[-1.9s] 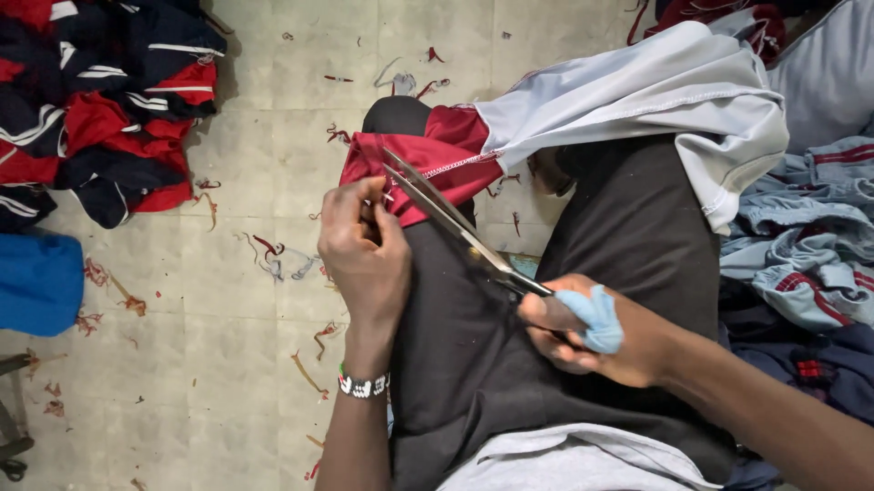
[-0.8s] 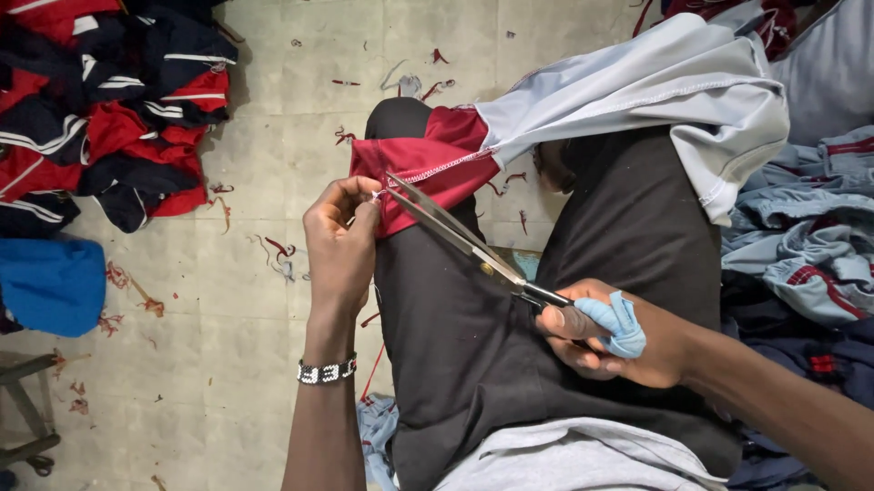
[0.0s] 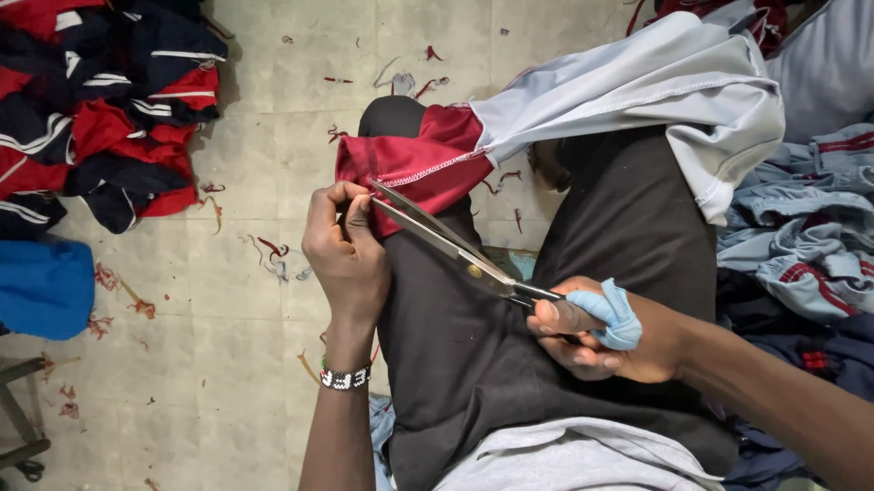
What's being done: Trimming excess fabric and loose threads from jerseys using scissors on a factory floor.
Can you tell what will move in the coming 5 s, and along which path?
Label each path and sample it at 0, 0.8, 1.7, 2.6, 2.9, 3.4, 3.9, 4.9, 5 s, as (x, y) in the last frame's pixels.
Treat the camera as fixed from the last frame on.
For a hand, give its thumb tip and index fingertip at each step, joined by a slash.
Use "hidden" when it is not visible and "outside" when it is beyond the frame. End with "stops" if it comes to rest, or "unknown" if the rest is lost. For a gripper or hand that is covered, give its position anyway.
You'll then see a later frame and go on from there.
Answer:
large tailor's scissors with blue-wrapped handle: (492, 273) (487, 280) (481, 206) (511, 40) (549, 16) (553, 13) (555, 17) outside outside
white and maroon jersey: (598, 100) (604, 102) (595, 87) (611, 81) (623, 84) (624, 83) (629, 81) (645, 82) (641, 82)
left hand: (362, 190)/(370, 193) (354, 193)/(362, 196) (294, 267)/(246, 257) (443, 148)/(412, 86) (450, 161)/(440, 118) (485, 149)/(484, 133) (425, 115)/(436, 121) (448, 112)/(460, 126) (494, 102)/(506, 119)
right hand: (531, 304)/(568, 335) (533, 318)/(567, 345) (498, 278)/(533, 292) (485, 121)/(503, 117) (503, 92)/(524, 98) (517, 105)/(531, 95) (517, 108)/(534, 98) (550, 89)/(570, 86) (589, 81)/(615, 66)

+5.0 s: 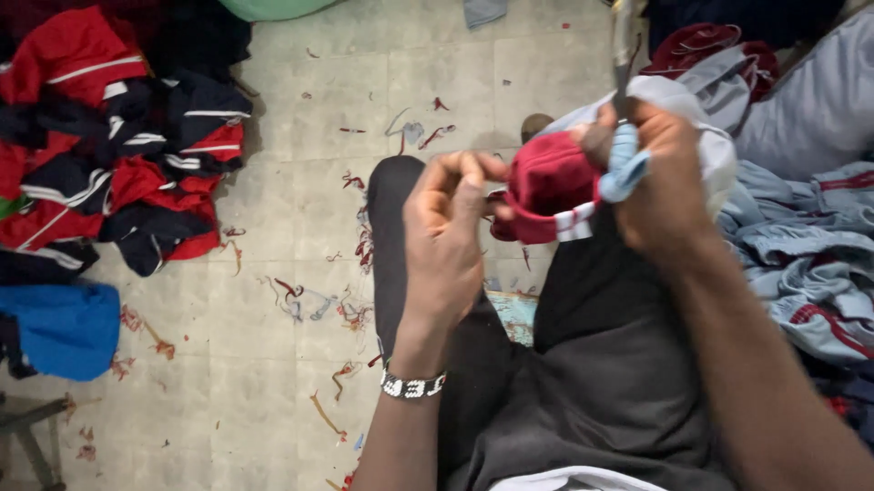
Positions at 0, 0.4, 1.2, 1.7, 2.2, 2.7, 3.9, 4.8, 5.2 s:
large tailor's scissors with blue-wrapped handle: (621, 57) (707, 88) (717, 142) (677, 348) (682, 330) (685, 357) (736, 157) (422, 182) (393, 207)
white and maroon jersey: (621, 136) (603, 150) (621, 149) (638, 150) (635, 152) (638, 156) (637, 164) (451, 176) (397, 226)
left hand: (480, 166)/(492, 180) (606, 182)/(616, 143) (600, 193)/(624, 156) (598, 185)/(605, 177) (595, 197)/(611, 184) (599, 193)/(608, 193) (575, 205)/(586, 198) (352, 213)/(362, 206) (279, 326)/(283, 279)
right hand: (575, 134)/(599, 120) (663, 178)/(678, 178) (679, 234)/(720, 231) (721, 454)/(745, 464) (720, 415)/(729, 439) (728, 450)/(750, 463) (678, 251)/(720, 258) (408, 300)/(431, 276) (410, 304)/(421, 291)

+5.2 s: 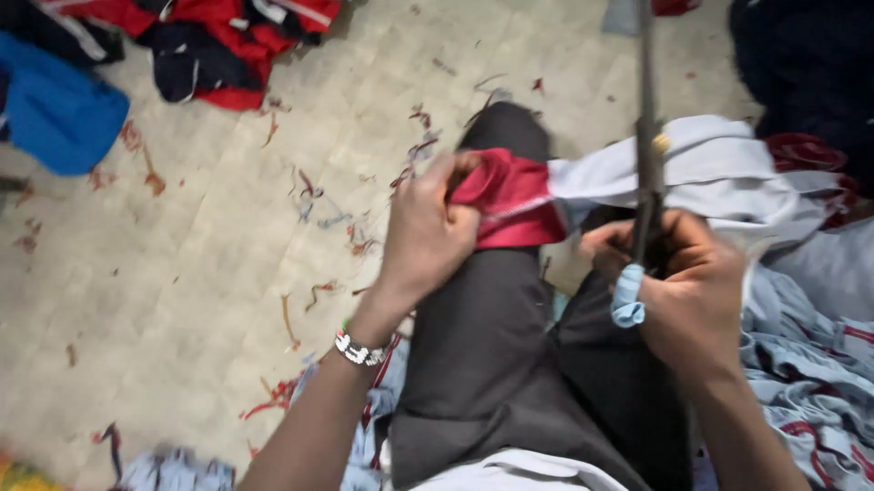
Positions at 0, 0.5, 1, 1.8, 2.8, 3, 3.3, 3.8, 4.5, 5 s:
large tailor's scissors with blue-wrapped handle: (649, 157) (649, 152) (657, 162) (617, 238) (727, 308) (727, 306) (717, 314) (695, 324) (689, 324) (690, 314)
white and maroon jersey: (649, 177) (674, 168) (556, 145) (506, 170) (685, 171) (697, 179) (700, 180) (683, 190) stops
left hand: (452, 212)/(478, 169) (552, 103)/(587, 107) (463, 229)/(445, 238) (511, 208)/(507, 174) (681, 227)/(691, 185) (688, 231)/(698, 207) (695, 249)/(713, 214) (668, 254)/(682, 232) (678, 268)/(683, 255) (686, 280)/(654, 265)
right hand: (595, 257)/(618, 251) (596, 253)/(612, 242) (596, 262)/(620, 262) (627, 344)/(672, 335) (692, 405)/(744, 390) (690, 396)/(742, 387) (684, 396)/(741, 387) (663, 405)/(722, 386) (656, 405)/(714, 405) (656, 397)/(712, 392)

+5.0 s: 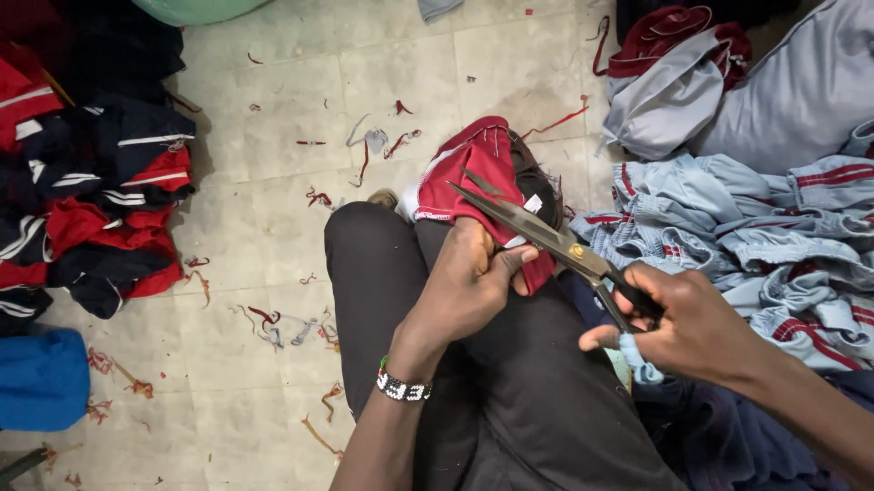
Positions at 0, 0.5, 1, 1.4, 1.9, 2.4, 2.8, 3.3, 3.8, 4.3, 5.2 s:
large tailor's scissors with blue-wrapped handle: (579, 256) (603, 128) (552, 165) (529, 118) (524, 121) (560, 114) (621, 217) (641, 256) (659, 144) (541, 82) (529, 115)
white and maroon jersey: (478, 180) (500, 183) (482, 218) (408, 222) (400, 204) (401, 215) (413, 204) (437, 203) (429, 203) (415, 199) (409, 216)
left hand: (530, 252)/(490, 260) (583, 300)/(578, 268) (469, 248)/(471, 218) (284, 299)/(274, 298) (459, 275)/(474, 229) (494, 226)/(507, 214) (488, 226)/(490, 213) (494, 233)/(499, 224) (491, 238)/(494, 230) (407, 269)/(350, 223) (484, 248)/(471, 211)
right hand: (589, 352)/(634, 318) (597, 207)/(593, 217) (532, 294)/(565, 272) (549, 210)/(539, 189) (534, 210)/(540, 197) (561, 208)/(576, 202) (689, 281)/(694, 237) (731, 311)/(739, 277) (640, 242)/(683, 242) (519, 186)/(544, 171) (526, 227)/(539, 204)

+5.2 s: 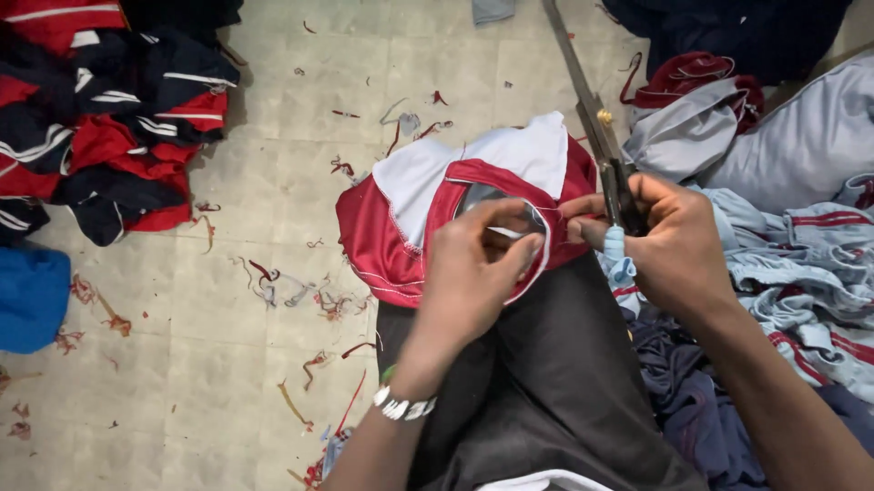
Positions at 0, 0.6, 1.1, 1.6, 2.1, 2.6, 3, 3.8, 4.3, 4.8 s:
large tailor's scissors with blue-wrapped handle: (598, 130) (597, 145) (582, 132) (583, 135) (574, 224) (575, 218) (603, 277) (578, 257) (577, 251) (603, 238)
white and maroon jersey: (464, 205) (468, 209) (469, 212) (468, 210) (437, 207) (429, 211) (443, 212) (447, 207) (453, 207) (462, 205)
left hand: (533, 245)/(525, 210) (555, 239)/(562, 228) (545, 249)/(545, 256) (519, 245)/(523, 251) (368, 215)/(370, 207) (408, 229)/(408, 222) (435, 213)/(439, 200) (418, 253)/(419, 250) (435, 252)/(441, 243) (474, 231)/(472, 214)
right hand: (575, 233)/(590, 213) (572, 249)/(579, 238) (564, 223)/(580, 220) (561, 227)/(579, 226) (616, 297)/(629, 267) (616, 282)/(625, 262) (660, 353)/(674, 343) (655, 313)/(653, 283) (653, 296)/(654, 284) (658, 313)/(658, 287)

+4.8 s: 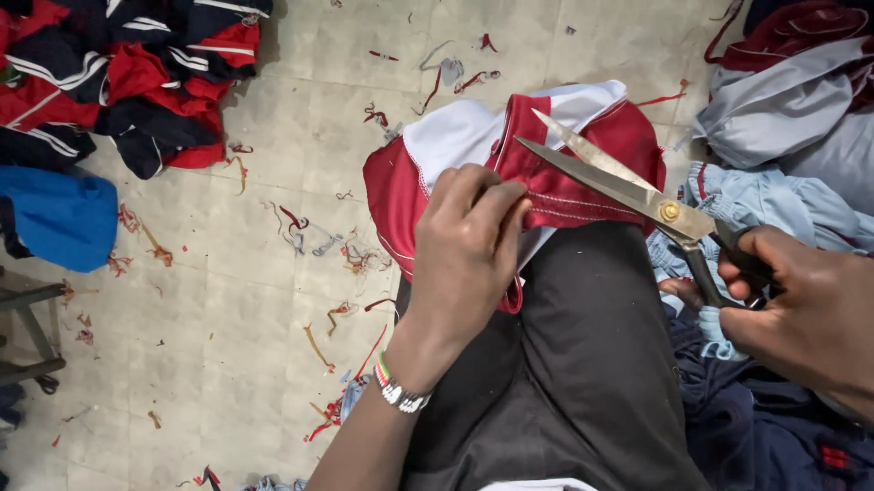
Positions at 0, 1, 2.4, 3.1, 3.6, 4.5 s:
large tailor's scissors with blue-wrapped handle: (673, 215) (651, 245) (653, 273) (666, 199) (676, 150) (682, 112)
white and maroon jersey: (516, 175) (507, 174) (507, 167) (497, 178) (494, 173) (508, 181)
left hand: (526, 206)/(526, 185) (442, 195)/(453, 201) (514, 186)/(509, 176) (270, 265)/(214, 213) (572, 197)/(568, 154) (604, 281)/(614, 232)
right hand: (728, 309)/(733, 279) (666, 335)/(714, 333) (711, 342)/(729, 349) (680, 299)/(704, 301) (666, 257)/(704, 267) (666, 213)/(676, 194)

